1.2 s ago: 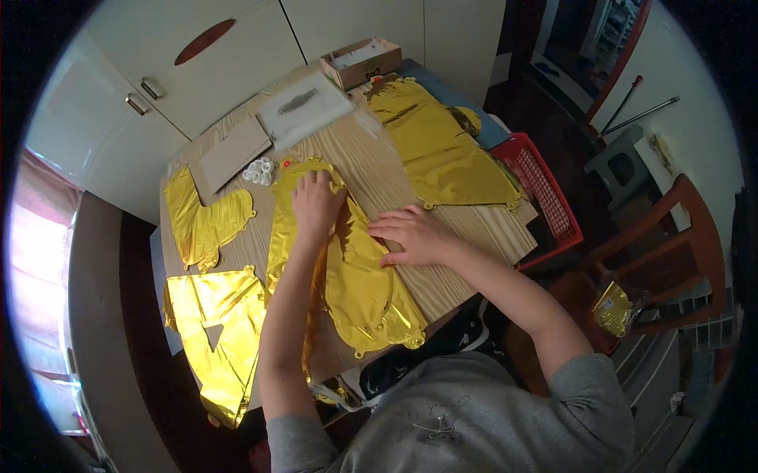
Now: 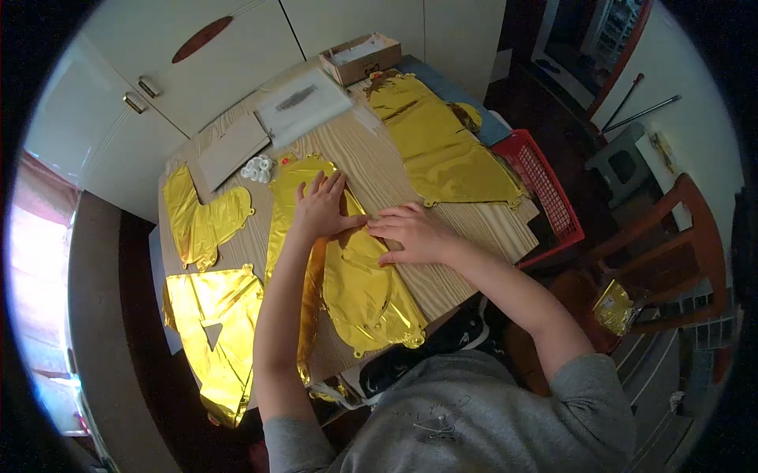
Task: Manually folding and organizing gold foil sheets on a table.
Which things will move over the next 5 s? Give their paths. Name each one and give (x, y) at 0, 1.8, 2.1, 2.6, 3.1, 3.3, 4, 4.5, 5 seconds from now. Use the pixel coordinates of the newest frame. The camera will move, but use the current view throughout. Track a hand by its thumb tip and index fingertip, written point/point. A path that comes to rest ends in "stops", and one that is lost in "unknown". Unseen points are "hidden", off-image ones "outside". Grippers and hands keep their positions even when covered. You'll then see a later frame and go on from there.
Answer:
left hand: (364, 222)/(340, 175) (367, 228)/(340, 170) (362, 210)/(337, 170) (383, 271)/(390, 253) (366, 236)/(364, 215) (359, 219)/(355, 202) (344, 185)/(337, 181) (342, 182)/(333, 173) (318, 180)/(308, 162)
right hand: (382, 266)/(372, 230) (408, 262)/(400, 262) (406, 262)/(402, 261) (410, 261)/(405, 261) (408, 260)/(403, 261) (406, 260)/(402, 262) (408, 262)/(402, 262) (415, 262)/(403, 259) (406, 243)/(396, 230)

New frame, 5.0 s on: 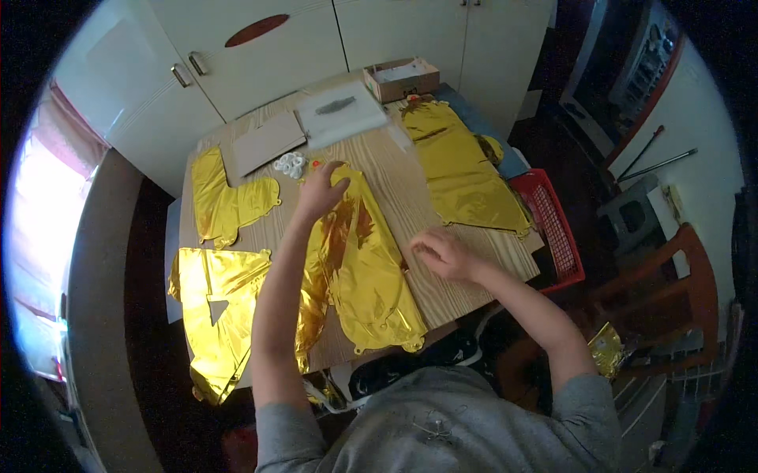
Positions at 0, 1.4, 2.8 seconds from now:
left hand: (347, 184)/(339, 167) (334, 254)/(327, 230) (299, 332)/(271, 327)
right hand: (418, 255)/(411, 242) (375, 224)/(378, 193) (357, 283)/(340, 271)

